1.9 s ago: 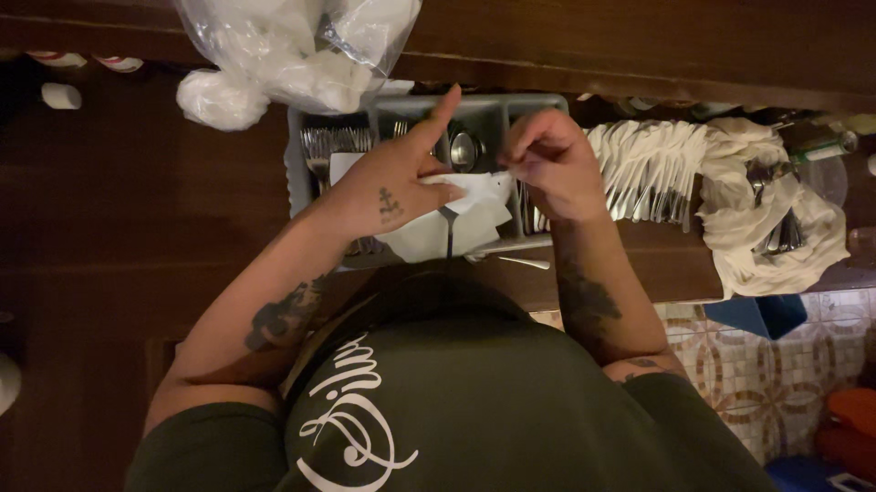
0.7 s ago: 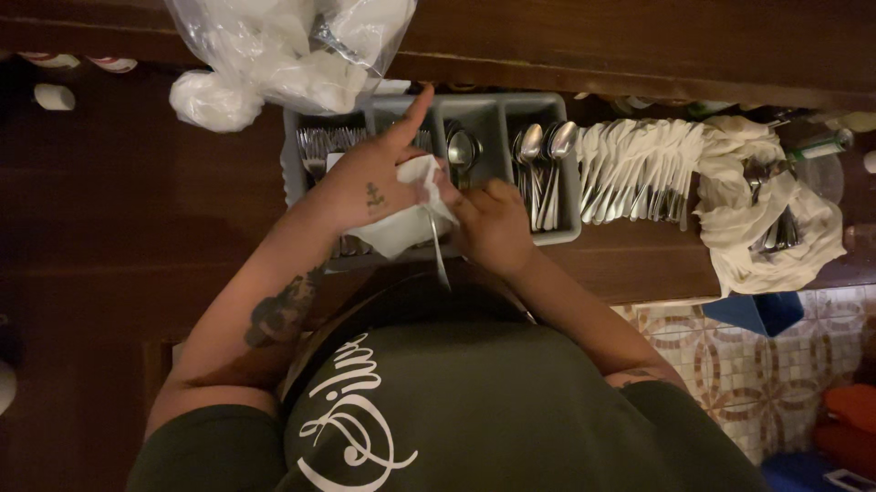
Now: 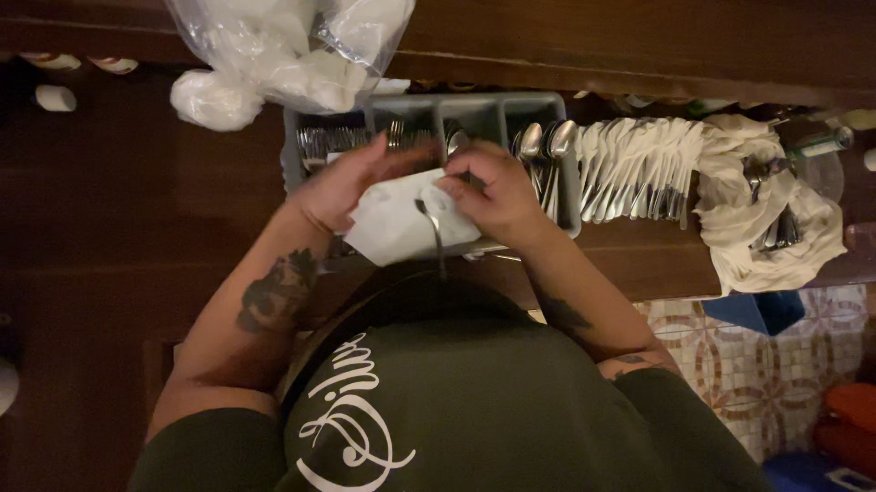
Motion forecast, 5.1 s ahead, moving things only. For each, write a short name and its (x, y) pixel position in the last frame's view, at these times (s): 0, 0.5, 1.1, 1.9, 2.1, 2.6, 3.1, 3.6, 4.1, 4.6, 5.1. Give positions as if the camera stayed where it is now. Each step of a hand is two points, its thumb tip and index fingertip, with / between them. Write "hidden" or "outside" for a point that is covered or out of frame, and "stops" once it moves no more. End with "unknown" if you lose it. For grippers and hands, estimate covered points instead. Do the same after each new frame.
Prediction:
cutlery set in a white napkin: (415, 219) (440, 218) (442, 217) (429, 223) (419, 222) (403, 206) (405, 195) (413, 199) (412, 194) (408, 184) (416, 182)
left hand: (397, 154)/(431, 149) (436, 197)/(439, 194) (414, 261)/(397, 258) (425, 198)/(407, 211) (420, 198)/(413, 213) (405, 186)/(412, 185) (398, 168)/(408, 163) (403, 178)/(420, 164) (414, 187)/(416, 177) (410, 178)/(413, 177) (419, 181)/(425, 183)
right hand: (443, 185)/(452, 174) (451, 179)/(457, 176) (454, 194)/(459, 181) (438, 204)/(438, 203) (432, 213)/(443, 216) (422, 248)/(422, 212) (444, 227)/(444, 251) (454, 223)/(452, 241) (463, 222)/(466, 251) (448, 228)/(446, 245) (458, 235)/(452, 241)

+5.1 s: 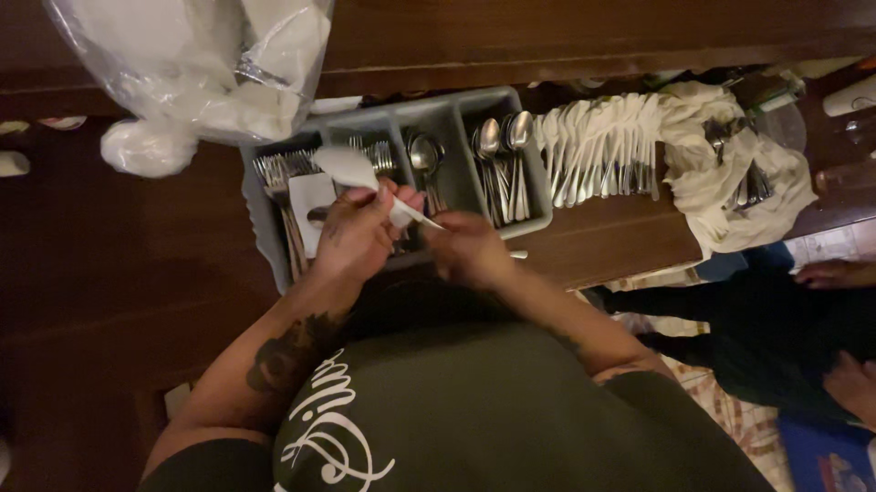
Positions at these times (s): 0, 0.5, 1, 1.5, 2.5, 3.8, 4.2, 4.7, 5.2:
cutlery set in a white napkin: (381, 191) (397, 189) (406, 197) (417, 197) (452, 195) hidden hidden hidden hidden
left hand: (383, 190)/(389, 191) (408, 197)/(415, 200) (425, 210)/(427, 214) (432, 213)/(432, 219) (462, 223)/(461, 211) (309, 217)/(295, 194) (359, 193)/(355, 164) (357, 159)/(354, 154) (365, 153)/(358, 120)
right hand: (430, 237)/(426, 244) (450, 230)/(449, 258) (452, 252)/(451, 273) (470, 256)/(455, 279) (494, 231)/(499, 223) (494, 183)/(498, 172) (417, 215)/(422, 218) (431, 202)/(433, 197) (422, 206)/(412, 185)

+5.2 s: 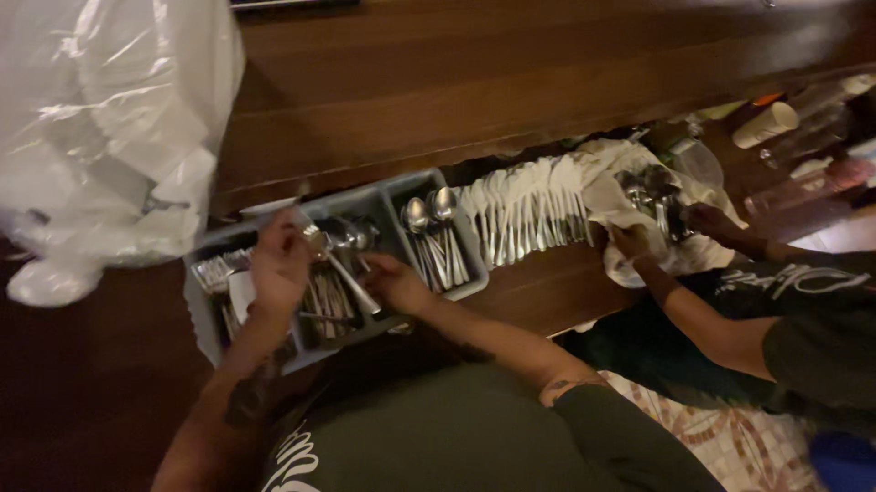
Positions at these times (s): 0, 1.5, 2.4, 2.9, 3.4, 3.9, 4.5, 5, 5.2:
metal fork and spoon pair: (345, 271) (304, 281) (306, 270) (309, 266) (311, 266) (314, 270) (311, 284) (325, 256) (339, 228)
white paper napkin: (242, 292) (283, 316) (273, 309) (271, 296) (265, 300) (272, 301) (278, 308) (286, 293) (331, 280)
left hand: (303, 240)/(293, 212) (271, 332)/(264, 308) (269, 325)/(259, 316) (298, 322)/(286, 306) (292, 320)/(283, 317) (275, 311)/(264, 305) (255, 308)/(250, 308) (307, 323)/(302, 313) (333, 323)/(325, 310)
right hand: (370, 276)/(358, 259) (329, 315)/(338, 299) (330, 299)/(340, 288) (335, 294)/(341, 284) (335, 291)/(343, 284) (336, 294)/(342, 286) (337, 304)/(346, 295) (338, 268)/(344, 283) (334, 270)/(337, 278)

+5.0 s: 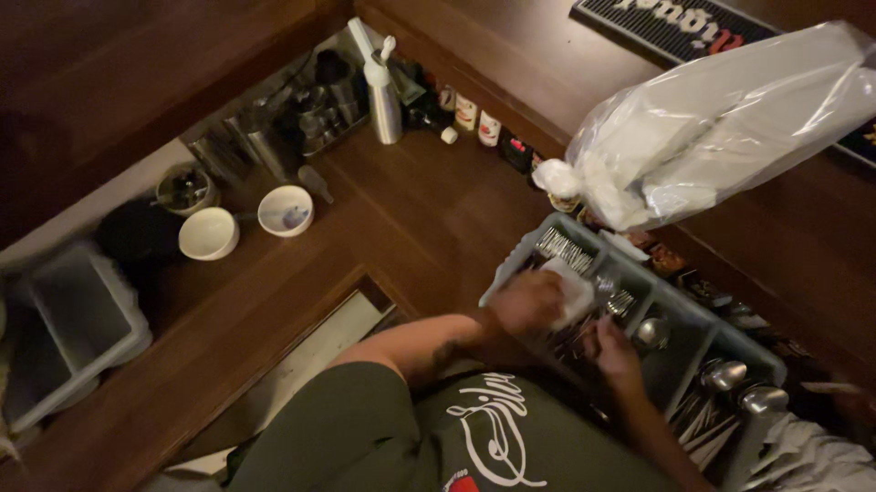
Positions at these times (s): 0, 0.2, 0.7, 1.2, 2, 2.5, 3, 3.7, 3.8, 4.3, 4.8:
metal fork and spoon pair: (604, 301) (646, 302) (641, 313) (650, 314) (640, 329) (645, 323) (648, 322) (649, 323) (653, 321) (647, 318) (645, 310)
white paper napkin: (571, 291) (604, 321) (601, 330) (592, 331) (578, 333) (579, 329) (581, 329) (579, 330) (580, 329) (579, 329) (572, 333)
white paper napkin: hidden (553, 272) (553, 272) (553, 272) (553, 272) (553, 272) (553, 272) (550, 286) (549, 266) (569, 251) (592, 297)
left hand: (554, 319)/(559, 311) (579, 344)/(586, 331) (568, 359)/(578, 352) (568, 332)/(581, 291) (567, 300)/(578, 266) (563, 306)/(578, 263) (566, 312)/(581, 264) (530, 285)/(544, 280) (508, 249)/(523, 238) (556, 278)/(563, 277) (573, 290)/(589, 298)
right hand: (602, 317)/(587, 327) (605, 316)/(594, 321) (594, 354)/(588, 333) (596, 335)/(600, 331) (597, 336)/(604, 325) (588, 331)/(598, 321) (592, 332)/(597, 320) (596, 332)/(594, 324) (599, 333)/(598, 325) (587, 331)/(588, 326) (583, 333)/(587, 319)

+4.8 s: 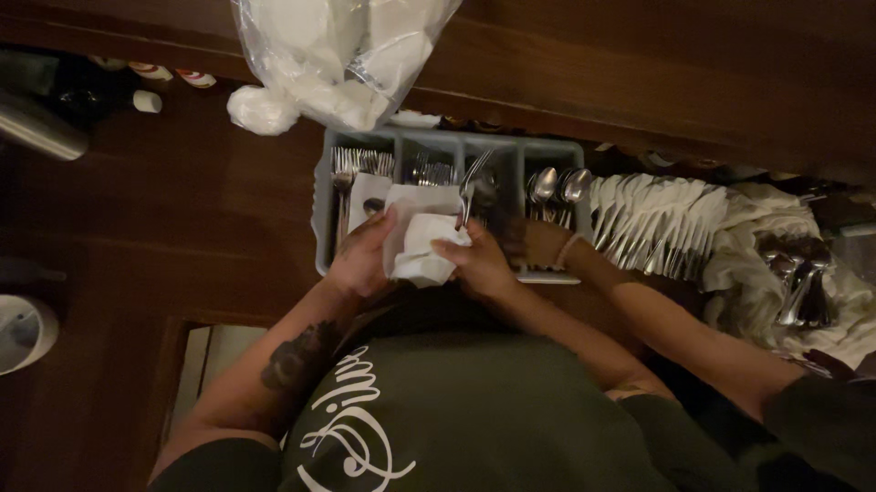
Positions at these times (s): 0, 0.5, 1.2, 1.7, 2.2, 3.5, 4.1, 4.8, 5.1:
metal fork and spoon pair: (472, 184) (461, 185) (459, 187) (457, 193) (438, 191) (410, 162) (412, 189) (406, 230) (413, 235)
white paper napkin: (428, 249) (426, 250) (427, 250) (431, 258) (417, 269) (395, 266) (390, 265) (348, 224) (369, 223)
white paper napkin: (418, 208) (408, 210) (412, 205) (252, 164) (375, 221) (360, 190) stops
metal spoon: (375, 206) (375, 206) (375, 206) (375, 206) hidden (394, 216) (392, 214) hidden hidden
left hand: (396, 215)/(418, 209) (396, 243)/(413, 201) (405, 234)/(408, 194) (268, 196)/(261, 164) (369, 225)/(380, 214) (372, 265)/(385, 230) (368, 274)/(386, 239) (346, 207)/(356, 200) (359, 219)/(374, 203)
right hand: (436, 243)/(434, 225) (436, 239)/(435, 228) (438, 237)/(438, 226) (438, 241)/(440, 237) (421, 253)/(420, 243) (388, 208)/(403, 190) (411, 231)/(422, 226) (436, 263)/(416, 243) (443, 268)/(430, 265)

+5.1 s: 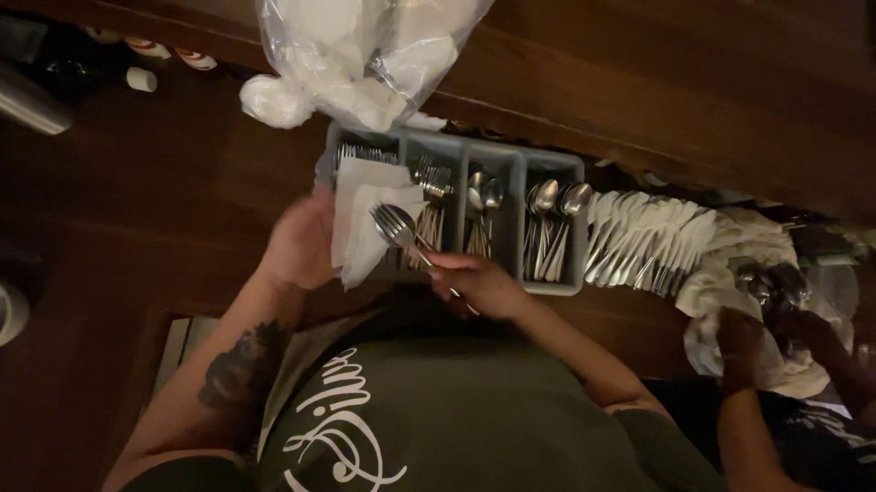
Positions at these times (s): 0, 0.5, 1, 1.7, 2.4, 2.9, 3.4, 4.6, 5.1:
metal fork and spoon pair: (408, 239) (408, 241) (443, 275) (435, 264) (423, 267) (428, 276) (426, 261) (429, 268) (421, 271)
white paper napkin: (367, 225) (375, 225) (463, 251) (442, 255) (395, 252) (413, 254) (405, 243) (425, 249) (410, 238)
left hand: (357, 220)/(374, 206) (383, 202)/(394, 194) (457, 244)/(469, 154) (442, 233)/(457, 142) (420, 238)/(430, 138) (418, 235)/(439, 147) (412, 222)/(431, 216) (406, 292)/(394, 276) (417, 211)/(414, 220)
right hand: (436, 276)/(422, 271) (419, 279)/(404, 263) (473, 232)/(479, 208) (472, 231)/(474, 204) (445, 262)/(423, 224) (440, 218)/(450, 203) (444, 211)/(452, 203) (437, 236)/(437, 208) (423, 258)/(430, 225)

